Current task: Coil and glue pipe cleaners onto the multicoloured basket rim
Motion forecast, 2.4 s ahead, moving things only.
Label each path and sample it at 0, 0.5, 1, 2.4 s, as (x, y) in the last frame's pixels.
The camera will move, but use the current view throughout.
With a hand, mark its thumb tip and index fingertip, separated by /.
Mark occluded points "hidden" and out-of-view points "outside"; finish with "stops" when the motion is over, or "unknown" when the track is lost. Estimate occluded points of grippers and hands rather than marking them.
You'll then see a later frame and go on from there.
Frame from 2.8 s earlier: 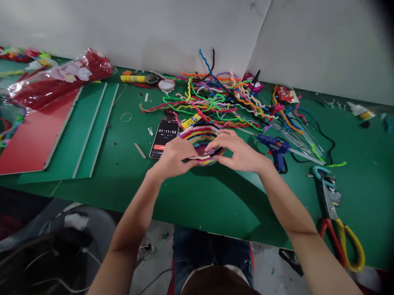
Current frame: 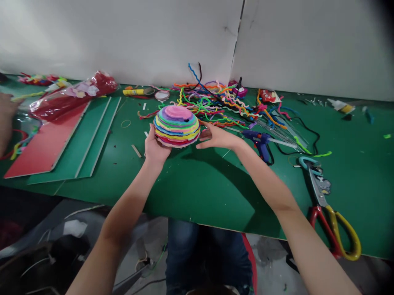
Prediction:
multicoloured pipe cleaner basket: (177, 126) (176, 124) (178, 121) (188, 126)
left hand: (151, 121)/(165, 116) (149, 123)/(163, 115) (154, 128)/(171, 119) (160, 132)/(179, 125)
right hand: (196, 148)/(196, 125) (193, 130)/(195, 127) (199, 120)/(196, 125) (202, 122)/(193, 121)

